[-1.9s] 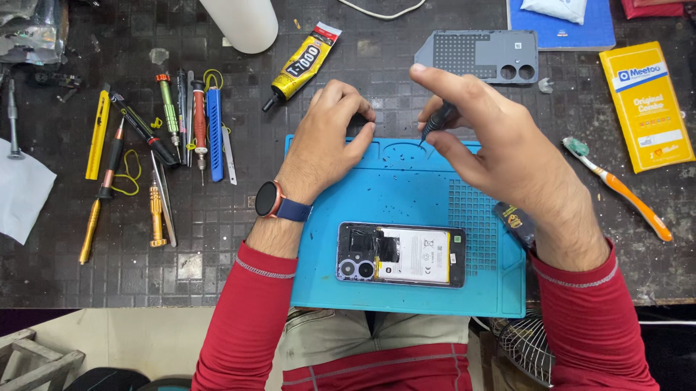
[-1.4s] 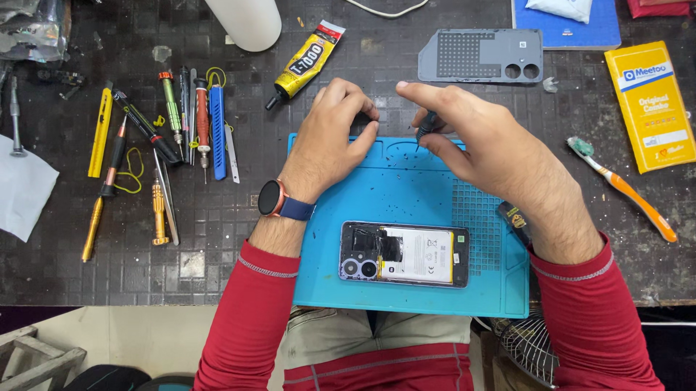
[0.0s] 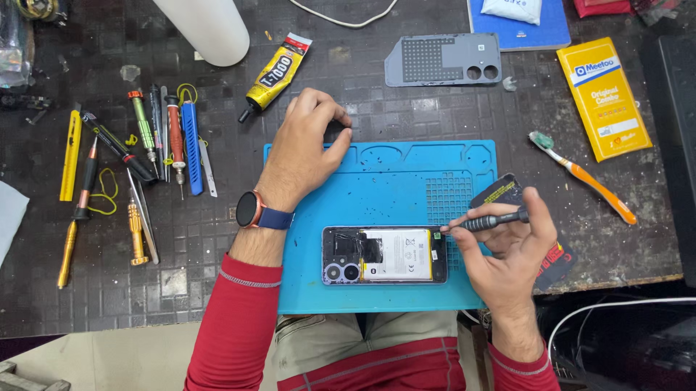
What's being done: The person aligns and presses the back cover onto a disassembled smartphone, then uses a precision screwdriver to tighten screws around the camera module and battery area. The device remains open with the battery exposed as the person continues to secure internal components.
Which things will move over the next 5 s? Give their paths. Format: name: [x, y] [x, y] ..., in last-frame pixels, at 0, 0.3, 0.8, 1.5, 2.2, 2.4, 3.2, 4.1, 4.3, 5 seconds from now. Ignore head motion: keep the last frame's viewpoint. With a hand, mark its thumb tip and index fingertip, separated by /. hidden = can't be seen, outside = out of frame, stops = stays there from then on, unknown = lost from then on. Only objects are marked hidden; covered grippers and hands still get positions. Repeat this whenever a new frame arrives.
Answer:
grey metal precision screwdriver: [487, 222] [477, 225] [478, 227] [477, 225] [468, 233] [462, 240] [466, 237] [468, 234] [464, 238] [462, 238]
right hand: [457, 229]/[526, 194] [450, 231]/[510, 194] [452, 231]/[514, 198] [449, 229]/[511, 196] [446, 236]/[494, 206] [461, 261]/[481, 229] [494, 277]/[484, 217] [457, 243]/[488, 218] [452, 246]/[481, 224] [454, 243]/[478, 225]

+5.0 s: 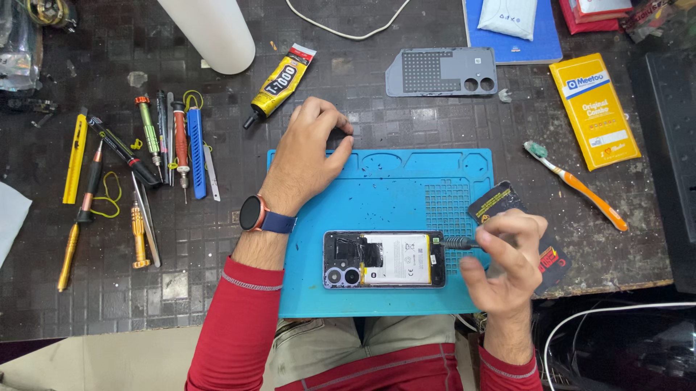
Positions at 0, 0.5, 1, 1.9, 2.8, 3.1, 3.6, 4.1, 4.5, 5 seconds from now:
grey metal precision screwdriver: [463, 243] [462, 245] [458, 240] [400, 226] [459, 218] [508, 237] [495, 242] stops
right hand: [455, 249]/[479, 230] [451, 251]/[476, 235] [445, 246]/[474, 219] [406, 231]/[423, 229] [463, 221]/[484, 212] [492, 238]/[533, 214] [477, 248]/[516, 219] [474, 248]/[513, 220] [473, 247]/[515, 224] [472, 247]/[516, 226]

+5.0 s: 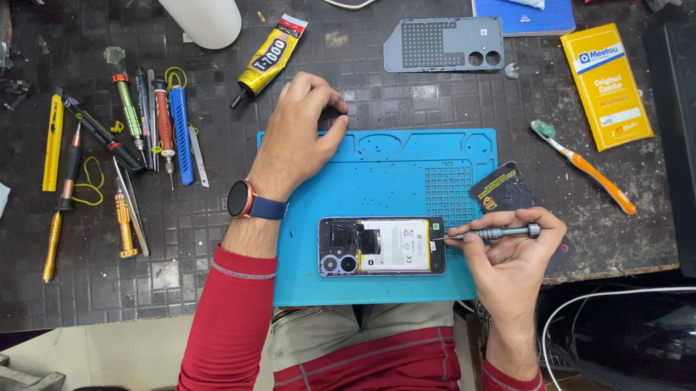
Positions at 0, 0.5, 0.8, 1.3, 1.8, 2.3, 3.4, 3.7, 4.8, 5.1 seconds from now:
grey metal precision screwdriver: [494, 232] [493, 233] [492, 234] [494, 233] [492, 236] [476, 256] [460, 242] [458, 242] [520, 179] [485, 105]
left hand: [345, 121]/[340, 111] [355, 124]/[349, 111] [407, 209]/[398, 193] [423, 257]/[423, 243] [419, 251]/[425, 238] [420, 247]/[423, 237] [406, 280]/[432, 217] [404, 278]/[434, 220] [406, 247]/[427, 200] [342, 127]/[362, 106]
right hand: [468, 232]/[516, 211] [467, 233]/[515, 213] [465, 233]/[514, 213] [465, 233]/[515, 213] [465, 234]/[516, 216] [446, 250]/[484, 236] [456, 257]/[461, 209] [455, 258]/[459, 212] [485, 190]/[551, 136] [462, 113]/[533, 58]

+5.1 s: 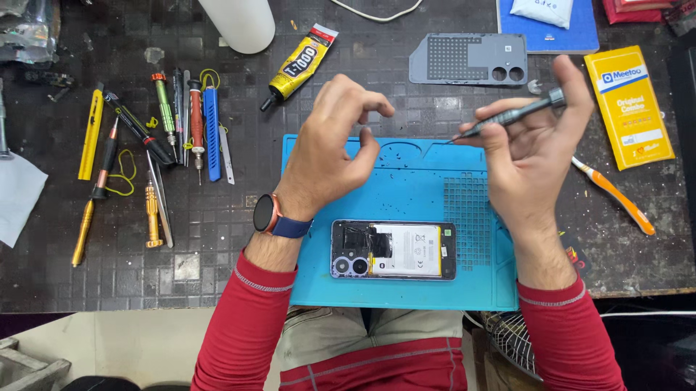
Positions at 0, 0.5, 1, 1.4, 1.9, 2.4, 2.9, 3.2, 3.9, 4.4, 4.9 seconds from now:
grey metal precision screwdriver: [507, 116] [437, 143] [426, 142] [481, 130] [498, 221] [494, 251] [489, 250] [491, 249] [493, 250] [496, 255] [466, 283]
left hand: [364, 133]/[386, 113] [355, 128]/[376, 115] [372, 130]/[377, 130] [372, 130]/[376, 130] unknown
right hand: [483, 123]/[558, 72] [439, 141]/[455, 131] [435, 137]/[451, 134] [479, 124]/[511, 114] [485, 229]/[527, 186] [479, 264]/[512, 223] [474, 261]/[506, 220] [473, 260]/[506, 222] [474, 261]/[509, 223] [471, 265]/[511, 230] [460, 298]/[470, 263]

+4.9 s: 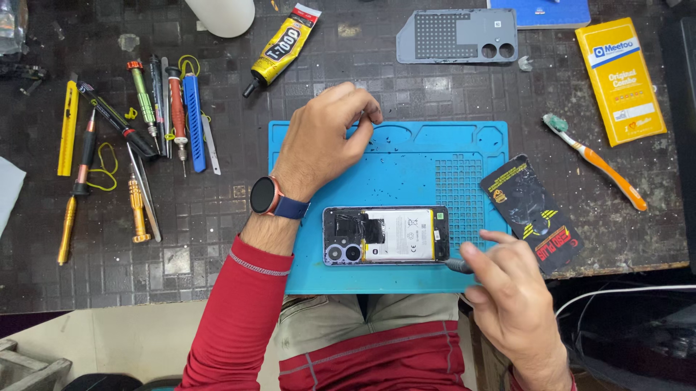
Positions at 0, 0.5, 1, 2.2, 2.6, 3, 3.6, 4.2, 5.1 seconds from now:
grey metal precision screwdriver: [462, 266] [467, 269] [469, 264] [469, 251] [453, 82] [412, 98] [452, 92] [516, 242] [498, 230]
left hand: [367, 118]/[372, 119] [367, 119]/[372, 119] [366, 118]/[372, 120] [368, 124]/[375, 120] [367, 122]/[374, 114] [365, 116]/[368, 91] [366, 117]/[370, 97] [369, 117]/[374, 101] [370, 120]/[375, 105]
right hand: [457, 282]/[466, 245] [494, 314]/[475, 247] [473, 292]/[479, 234] [457, 263]/[479, 209] [439, 97]/[483, 39] [396, 112]/[416, 55] [432, 100]/[478, 42] [499, 244]/[551, 212] [482, 235]/[528, 202]

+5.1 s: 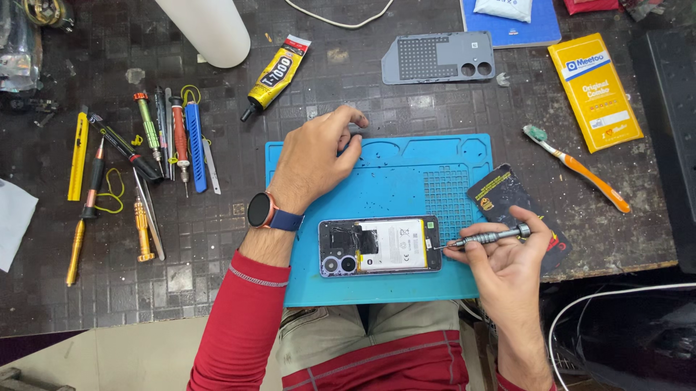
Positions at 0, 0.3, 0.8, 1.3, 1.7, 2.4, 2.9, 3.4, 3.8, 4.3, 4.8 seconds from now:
grey metal precision screwdriver: [486, 237] [489, 239] [473, 258] [454, 257] [463, 253] [466, 250] [461, 251] [453, 166] [410, 134] [394, 140] [492, 135]
left hand: [358, 141]/[361, 126] [357, 140]/[361, 126] [357, 140]/[361, 125] [356, 141]/[360, 126] [357, 140]/[360, 125] [357, 142]/[360, 129] [356, 150]/[363, 144] stops
right hand: [471, 243]/[511, 209] [470, 244]/[514, 211] [453, 261]/[493, 239] [465, 288]/[457, 236] [471, 272]/[471, 220] [457, 258]/[481, 223] [442, 261]/[472, 228] [438, 180]/[472, 135] [401, 145]/[418, 96] [387, 151]/[398, 106] [474, 146]/[519, 107]

